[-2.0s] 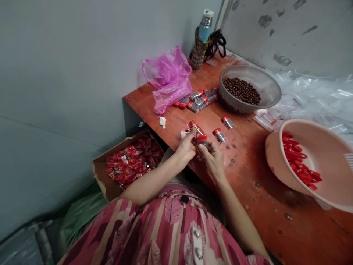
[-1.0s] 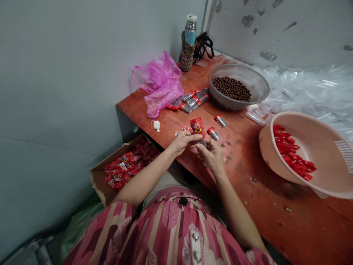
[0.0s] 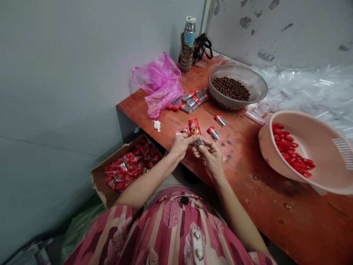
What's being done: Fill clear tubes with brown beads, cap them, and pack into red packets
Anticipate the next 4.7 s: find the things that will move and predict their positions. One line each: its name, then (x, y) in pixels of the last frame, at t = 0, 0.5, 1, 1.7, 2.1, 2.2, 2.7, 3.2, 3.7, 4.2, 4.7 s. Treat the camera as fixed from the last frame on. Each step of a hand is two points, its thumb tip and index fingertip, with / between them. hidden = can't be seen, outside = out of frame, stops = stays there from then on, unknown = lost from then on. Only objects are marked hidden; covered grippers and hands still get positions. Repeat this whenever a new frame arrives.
red printed packet: (194, 127) (194, 128) (193, 131) (192, 136) hidden hidden hidden hidden hidden hidden hidden
red printed packet: hidden hidden hidden hidden (183, 134) (183, 134) (186, 134) (186, 147) (183, 136) (189, 133) (192, 131)
red-capped bead tube: (213, 133) (213, 133) (213, 133) (213, 133) (213, 133) (213, 133) (213, 133) (213, 133) (211, 136) (195, 143) (198, 145)
left hand: (201, 136)/(198, 137) (199, 134)/(198, 139) (197, 135)/(198, 137) (196, 143)/(195, 146) (160, 144)/(168, 141) (178, 141)/(177, 135) (184, 137)/(185, 133) (187, 145)/(183, 151) (183, 134)/(183, 136) (189, 131)/(189, 135) (197, 135)/(196, 139)
right hand: (200, 146)/(201, 141) (199, 147)/(201, 143) (197, 152)/(200, 146) (194, 148)/(197, 148) (198, 143)/(199, 144) (197, 144)/(198, 145) (190, 136)/(193, 134) (186, 138)/(186, 132) (210, 138)/(213, 139) (193, 149)/(196, 148) (195, 148)/(198, 146)

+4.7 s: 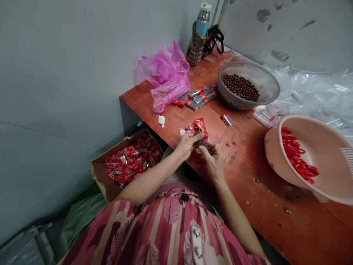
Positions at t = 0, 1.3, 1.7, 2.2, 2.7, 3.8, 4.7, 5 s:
red-capped bead tube: (204, 144) (201, 140) (195, 140) hidden hidden hidden hidden hidden
red-capped bead tube: (227, 120) (227, 120) (227, 120) (227, 120) (227, 120) (227, 120) (222, 123) (202, 139)
left hand: (205, 133)/(202, 138) (202, 136)/(201, 139) (198, 137)/(198, 141) (157, 141)/(167, 137) (186, 133)/(188, 130) (188, 130)/(186, 132) (188, 126)/(187, 130) (189, 125)/(190, 128)
right hand: (201, 147)/(204, 145) (201, 146)/(203, 143) (197, 145)/(200, 145) (197, 141)/(200, 138) (200, 140)/(201, 140) (196, 125)/(199, 121) (219, 125)/(221, 126) (203, 143)/(205, 140)

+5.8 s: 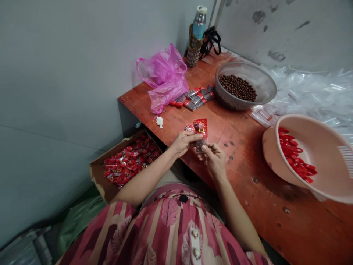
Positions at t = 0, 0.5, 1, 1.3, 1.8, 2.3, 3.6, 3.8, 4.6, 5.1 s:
red printed packet: (201, 129) (198, 129) (195, 130) (192, 132) (170, 137) hidden hidden hidden hidden hidden
red-capped bead tube: (200, 144) (200, 140) (194, 142) (193, 142) hidden hidden hidden hidden hidden hidden
red printed packet: hidden hidden hidden hidden (188, 133) (192, 134) (170, 128) (166, 127) (183, 123) (194, 123)
red-capped bead tube: hidden hidden hidden hidden hidden (180, 102) (178, 101) (178, 100) (189, 135) (196, 137)
left hand: (204, 136)/(203, 138) (204, 133)/(203, 136) (200, 136)/(198, 140) (196, 137)/(196, 143) (172, 143)/(176, 145) (194, 139)/(195, 132) (173, 128)/(173, 133) (169, 124)/(169, 128) (186, 123)/(186, 126) (196, 129)/(196, 135)
right hand: (203, 146)/(203, 146) (201, 145)/(204, 143) (197, 145)/(199, 144) (197, 144)/(199, 143) (179, 145)/(183, 145) (204, 142)/(204, 144) (184, 103)/(179, 100) (181, 101)/(179, 100) (191, 140)/(190, 138) (198, 140)/(198, 139)

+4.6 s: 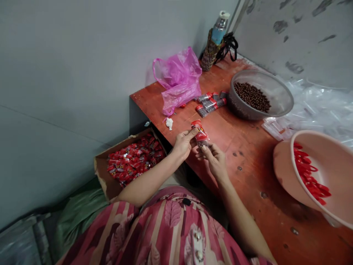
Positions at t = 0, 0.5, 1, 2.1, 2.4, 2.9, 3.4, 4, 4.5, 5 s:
red printed packet: (197, 129) (208, 130) (207, 134) (201, 132) (201, 132) (202, 136) (193, 139) hidden hidden hidden
red-capped bead tube: (202, 141) (209, 145) (209, 147) (199, 145) (202, 144) (202, 146) hidden hidden hidden hidden
red printed packet: hidden hidden hidden hidden hidden hidden (203, 138) (203, 138) (207, 138) (191, 136)
left hand: (199, 129)/(198, 132) (209, 136)/(208, 141) (210, 141)/(206, 148) (201, 134)/(201, 139) (206, 138)/(204, 141) (207, 142)/(204, 143) (196, 146)/(197, 149) (198, 148)/(197, 141) (207, 142)/(211, 139) (194, 137)/(193, 142)
right hand: (203, 146)/(201, 144) (210, 147)/(208, 145) (208, 149)/(208, 148) (202, 150)/(204, 147) (204, 150)/(206, 147) (206, 150)/(206, 148) (196, 149)/(201, 152) (210, 147)/(208, 150) (213, 140)/(215, 137) (197, 121)/(198, 123)

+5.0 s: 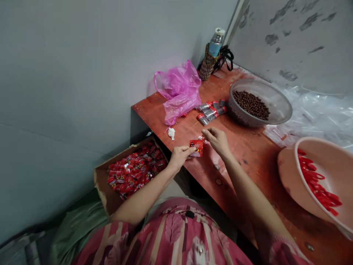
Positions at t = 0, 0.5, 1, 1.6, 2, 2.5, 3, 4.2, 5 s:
red printed packet: (196, 148) (175, 141) (186, 141) (211, 149) (217, 152) (207, 153) hidden hidden hidden
red-capped bead tube: (186, 113) (185, 113) (198, 155) (213, 160) (215, 163) hidden hidden hidden hidden
red printed packet: hidden (201, 144) (201, 144) (201, 144) (201, 144) (201, 144) (201, 144) (197, 146) (190, 135)
red-capped bead tube: (203, 119) (203, 119) (203, 119) (203, 119) (203, 119) (203, 119) (203, 119) (203, 119) (200, 150)
left hand: (198, 148)/(197, 152) (177, 139)/(177, 144) (187, 137)/(187, 140) (215, 151)/(212, 152) (218, 156)/(215, 158) (210, 158)/(208, 159) (200, 152)/(199, 142) (199, 147)/(197, 149) (190, 134)/(189, 137)
right hand: (200, 130)/(200, 132) (188, 113)/(186, 113) (200, 158)/(200, 153) (211, 164)/(217, 157) (215, 162)/(221, 156) (211, 161)/(214, 159) (218, 156)/(217, 157) (205, 131)/(207, 129) (204, 155)/(200, 154)

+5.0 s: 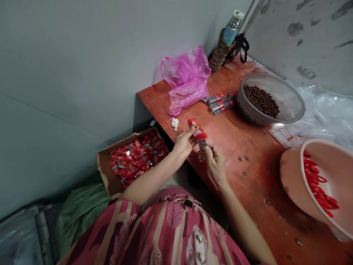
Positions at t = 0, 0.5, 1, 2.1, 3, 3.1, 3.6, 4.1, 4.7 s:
pink plastic bag: (188, 79) (188, 79) (188, 79) (188, 79) (188, 79) (188, 79) (185, 78) (192, 71) (193, 71)
red printed packet: (194, 127) (207, 130) (211, 135) hidden hidden hidden hidden hidden hidden
red-capped bead tube: (202, 142) (209, 145) (211, 147) hidden hidden hidden hidden hidden hidden
bunch of red-capped bead tubes: (221, 103) (221, 103) (221, 103) (216, 103) (222, 129) (224, 136) (228, 135) stops
left hand: (194, 126)/(193, 129) (208, 131)/(205, 134) (218, 143)/(213, 149) (190, 128)/(190, 127) (227, 131)/(217, 117) (230, 135)/(223, 119) (174, 85)/(175, 84) (187, 76)/(186, 65) (184, 75)/(185, 74)
right hand: (206, 147)/(203, 147) (212, 149)/(208, 148) (215, 147)/(210, 149) (219, 94)/(224, 92) unknown

